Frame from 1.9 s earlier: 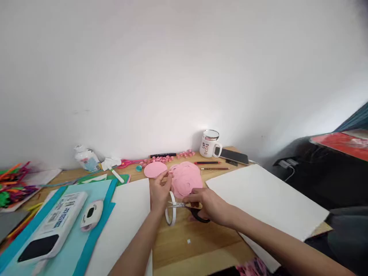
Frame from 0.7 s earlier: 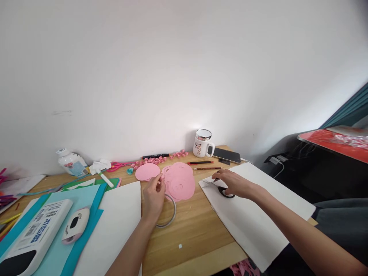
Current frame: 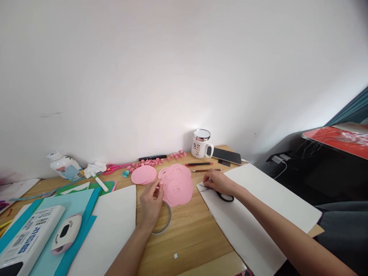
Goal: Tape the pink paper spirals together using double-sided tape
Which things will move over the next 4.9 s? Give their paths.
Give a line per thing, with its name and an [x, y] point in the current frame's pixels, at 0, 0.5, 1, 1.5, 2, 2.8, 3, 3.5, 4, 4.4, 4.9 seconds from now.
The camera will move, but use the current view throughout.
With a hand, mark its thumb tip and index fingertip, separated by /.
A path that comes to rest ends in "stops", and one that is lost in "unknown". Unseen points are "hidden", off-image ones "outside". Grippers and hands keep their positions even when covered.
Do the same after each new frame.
small rolled pink paper rose: [160, 182] [165, 183] [168, 184] [166, 184] [164, 184] [166, 184] [165, 183] [168, 185] [168, 184] [168, 184] [170, 187]
small white piece of tape: hidden hidden [193, 174] [168, 183] [168, 184] [167, 185] [167, 186] hidden hidden hidden hidden
left hand: [163, 186]/[163, 181] [167, 187]/[168, 183] [170, 186]/[171, 183] [165, 184]/[166, 179] [165, 184]/[165, 179] [168, 185]/[168, 181] [168, 185]/[167, 179] [170, 186]/[169, 180] [169, 186]/[170, 180] [169, 186]/[170, 180] [172, 189]/[176, 183]
right hand: [206, 182]/[206, 184] [206, 181]/[207, 186] [191, 175]/[197, 182] [167, 184]/[170, 187] [164, 186]/[164, 190] [172, 186]/[170, 188] [176, 181]/[175, 185] [171, 188]/[172, 191] [174, 184]/[176, 188] [172, 184]/[174, 187] [178, 185]/[178, 191]

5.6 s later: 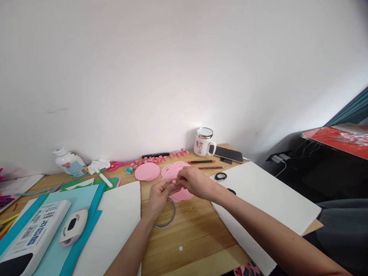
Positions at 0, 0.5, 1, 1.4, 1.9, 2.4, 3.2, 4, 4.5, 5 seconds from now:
right hand: [182, 180]/[181, 186] [179, 181]/[181, 185] [178, 184]/[178, 186] [179, 187]/[181, 189] [181, 186]/[182, 189] [179, 186]/[181, 192] [180, 182]/[181, 184] [182, 182]/[179, 188] [181, 180]/[181, 187] [181, 184]/[179, 186]

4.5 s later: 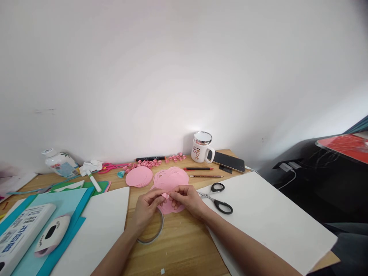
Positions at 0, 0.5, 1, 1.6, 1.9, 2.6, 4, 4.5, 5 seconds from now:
small white piece of tape: hidden hidden [166, 205] [155, 229] stops
left hand: [165, 196]/[170, 194] [166, 198]/[171, 194] [161, 192]/[162, 186] [166, 197]/[168, 195] [166, 197]/[170, 196] [170, 201]/[173, 201] [168, 199]/[171, 197] [165, 197]/[169, 193] [164, 194]/[168, 191]
right hand: [170, 193]/[170, 199] [169, 197]/[169, 197] [169, 206]/[171, 206] [171, 199]/[168, 199] [171, 198]/[168, 199] [181, 184]/[179, 183] [224, 147]/[224, 143] [164, 196]/[160, 191] [167, 197]/[164, 196]

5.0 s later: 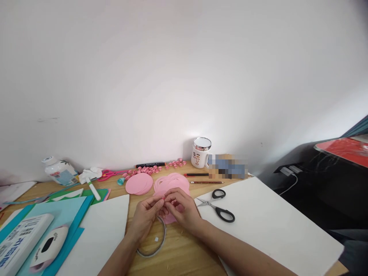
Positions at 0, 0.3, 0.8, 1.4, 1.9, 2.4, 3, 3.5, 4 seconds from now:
left hand: [165, 201]/[169, 199] [166, 202]/[166, 197] [167, 202]/[164, 204] [165, 202]/[165, 198] [165, 202]/[166, 196] [168, 203]/[169, 198] [166, 201]/[171, 204] stops
right hand: [169, 204]/[165, 203] [169, 205]/[162, 202] [166, 210]/[162, 205] [167, 208]/[163, 203] [166, 208]/[163, 203] [168, 205]/[165, 204] [168, 205]/[165, 204] [168, 207]/[166, 197] [170, 198]/[169, 196]

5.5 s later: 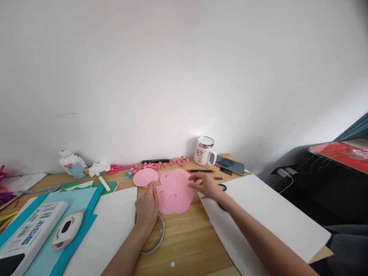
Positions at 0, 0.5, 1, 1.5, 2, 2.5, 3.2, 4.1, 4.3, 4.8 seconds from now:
left hand: [154, 188]/[154, 182] [155, 188]/[156, 183] [156, 188]/[157, 183] [155, 188]/[156, 183] [156, 188]/[157, 183] [155, 188]/[157, 183] [156, 188]/[157, 183] [173, 200]/[173, 187] [171, 201]/[172, 186] [166, 195]/[169, 185]
right hand: [190, 183]/[189, 180] [241, 166]/[243, 165] [243, 151]/[245, 153] [183, 199]/[178, 193] [203, 185]/[196, 190] [252, 178]/[243, 168] [222, 169]/[224, 158] [223, 169]/[224, 157] [226, 152]/[228, 149] [176, 187]/[174, 187]

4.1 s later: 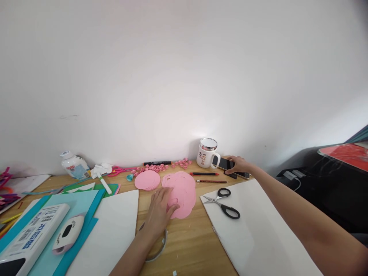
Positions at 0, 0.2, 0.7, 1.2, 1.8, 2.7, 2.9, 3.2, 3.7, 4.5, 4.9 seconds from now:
pink paper spiral: [177, 202] [177, 202] [173, 202] [169, 204] [168, 203] [172, 194] [177, 189] [179, 195] [169, 199] [174, 199] [172, 198]
left hand: [176, 205]/[175, 191] [173, 206]/[174, 190] [169, 199]/[171, 189] [164, 192]/[165, 190] [166, 192]/[168, 192] [167, 191]/[161, 179] [175, 196]/[173, 189] [169, 192]/[169, 190] [165, 189]/[165, 190] [172, 194]/[171, 185] [169, 192]/[170, 188]
right hand: [227, 172]/[228, 159] [230, 155]/[233, 152] [179, 191]/[177, 191] [176, 197]/[177, 184] [175, 209]/[170, 197] [181, 195]/[175, 193] [181, 195]/[176, 193] [185, 192]/[179, 189] [178, 197]/[174, 186] [180, 192]/[177, 190] [231, 148]/[233, 146]

